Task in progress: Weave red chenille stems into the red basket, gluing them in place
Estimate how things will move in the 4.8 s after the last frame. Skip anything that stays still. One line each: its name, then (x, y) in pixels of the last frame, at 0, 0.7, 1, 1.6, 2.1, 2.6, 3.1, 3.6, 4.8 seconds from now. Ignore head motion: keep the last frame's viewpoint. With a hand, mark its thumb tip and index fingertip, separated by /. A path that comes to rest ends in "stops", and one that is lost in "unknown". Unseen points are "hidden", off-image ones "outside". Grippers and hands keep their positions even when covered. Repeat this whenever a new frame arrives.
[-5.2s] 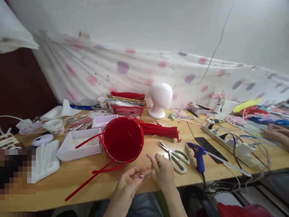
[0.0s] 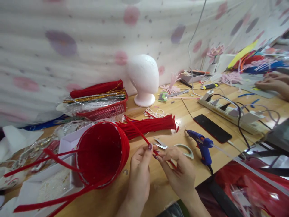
red chenille stem: (143, 136) (140, 148) (134, 155) (118, 182) (91, 176) (103, 162) (103, 164) (113, 160) outside
left hand: (154, 144)/(155, 147) (147, 150)/(151, 150) (143, 158)/(144, 159) (99, 166)/(103, 169) (77, 146)/(75, 157) (83, 144)/(82, 154) (82, 142)/(82, 151) (90, 135)/(91, 142) (97, 166)/(99, 198)
right hand: (161, 155)/(163, 161) (155, 158)/(150, 157) (160, 158)/(154, 160) (163, 166)/(156, 167) (177, 159)/(174, 170) (153, 166)/(150, 167) (160, 173)/(153, 178) (165, 173)/(157, 176) (152, 194)/(148, 172)

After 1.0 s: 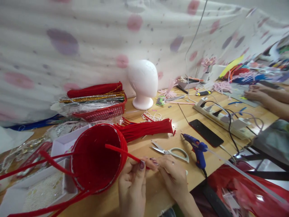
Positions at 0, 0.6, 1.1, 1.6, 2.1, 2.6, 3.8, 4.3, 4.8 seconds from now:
red woven basket: (99, 157) (99, 157) (99, 157) (99, 157) (99, 157) (99, 157) (99, 157) (99, 157) (93, 163)
red chenille stem: (135, 159) (124, 169) (104, 163) (109, 156) (111, 159) (118, 157) (142, 190) (155, 141) (143, 137)
left hand: (143, 162)/(143, 163) (101, 170)/(105, 173) (77, 149)/(76, 161) (83, 147)/(83, 157) (81, 145)/(82, 154) (91, 138)/(92, 144) (98, 170)/(100, 203) unknown
right hand: (158, 162)/(153, 164) (161, 170)/(155, 171) (175, 163)/(172, 173) (151, 170)/(148, 171) (158, 177)/(151, 182) (162, 177)/(155, 180) (150, 199)/(148, 176) (145, 157)/(153, 167) (131, 151)/(137, 153)

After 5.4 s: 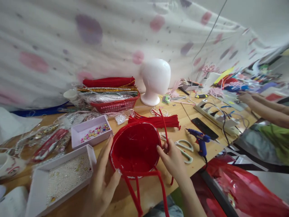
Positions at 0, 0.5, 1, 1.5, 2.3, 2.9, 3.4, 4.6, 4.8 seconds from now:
red woven basket: (135, 149) (148, 148) (159, 144) (164, 143) (153, 144) (154, 145) (157, 145) (160, 147) (161, 148)
red chenille stem: (167, 140) (166, 169) stops
blue hot glue gun: (200, 140) (200, 140) (202, 141) (214, 149) (160, 135) (157, 136) (158, 134) (159, 137) (160, 139)
left hand: (119, 162)/(111, 139) (126, 145)/(121, 128) (137, 137)/(144, 120) (150, 125)/(155, 119) (162, 115)/(161, 116) (163, 117)/(164, 118) (165, 118)/(165, 118) (169, 120)/(169, 120) (169, 120)/(169, 121)
right hand: (157, 146)/(165, 150) (170, 136)/(169, 128) (199, 143)/(207, 142) (204, 146)/(200, 150) (153, 135)/(157, 143) (150, 135)/(155, 143) (150, 135)/(153, 142) (151, 138)/(156, 143) (152, 141)/(159, 148)

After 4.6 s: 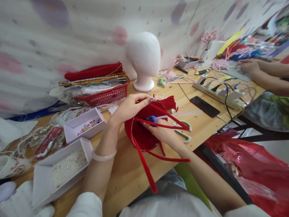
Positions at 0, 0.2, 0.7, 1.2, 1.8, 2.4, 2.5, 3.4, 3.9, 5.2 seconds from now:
red woven basket: (144, 128) (144, 128) (145, 130) (147, 131) (146, 131) (146, 131) (146, 131) (146, 133) (147, 132) (148, 134)
blue hot glue gun: (152, 121) (153, 123) (155, 122) (158, 128) (157, 128) (160, 131) (159, 130) (161, 134) (165, 138) hidden
left hand: (156, 100)/(158, 100) (155, 100)/(158, 101) (161, 105)/(164, 106) (163, 106)/(166, 107) (162, 107)/(167, 109) (164, 110)/(168, 111) (164, 111)/(169, 113) (167, 115)/(170, 115) (167, 114)/(170, 115) (169, 117)/(173, 118)
right hand: (144, 122)/(150, 127) (145, 125)/(153, 131) (146, 124)/(151, 128) (148, 129)/(156, 135) (148, 130)/(155, 135) (151, 132)/(156, 136) (150, 131)/(155, 135) (153, 136)/(159, 141) (156, 139)/(164, 149) unknown

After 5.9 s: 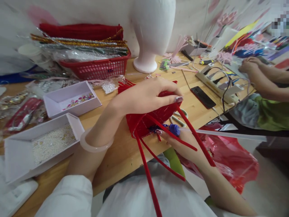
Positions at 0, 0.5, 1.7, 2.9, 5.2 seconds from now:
red woven basket: (149, 118) (149, 118) (149, 112) (145, 113) (119, 119)
red chenille stem: (159, 137) hidden hidden (178, 104) outside
blue hot glue gun: (170, 130) (174, 135) (215, 115) (200, 102) (200, 102)
left hand: (179, 98)/(183, 103) (180, 99)/(183, 103) (164, 89)/(166, 83) (146, 85)/(153, 83) outside
right hand: (161, 132)/(163, 135) (163, 136)/(165, 141) (205, 112)/(197, 117) (179, 98)/(177, 97) unknown

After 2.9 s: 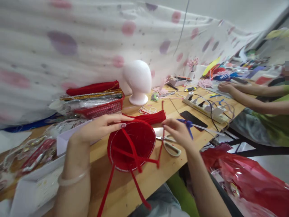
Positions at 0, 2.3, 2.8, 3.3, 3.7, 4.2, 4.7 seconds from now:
red woven basket: (132, 145) (110, 152) (110, 152) (110, 152) (107, 151) (119, 154) (124, 151)
red chenille stem: (163, 131) outside (197, 148) (169, 152) (144, 152) (167, 168) (161, 165)
left hand: (127, 125)/(135, 121) outside outside unknown

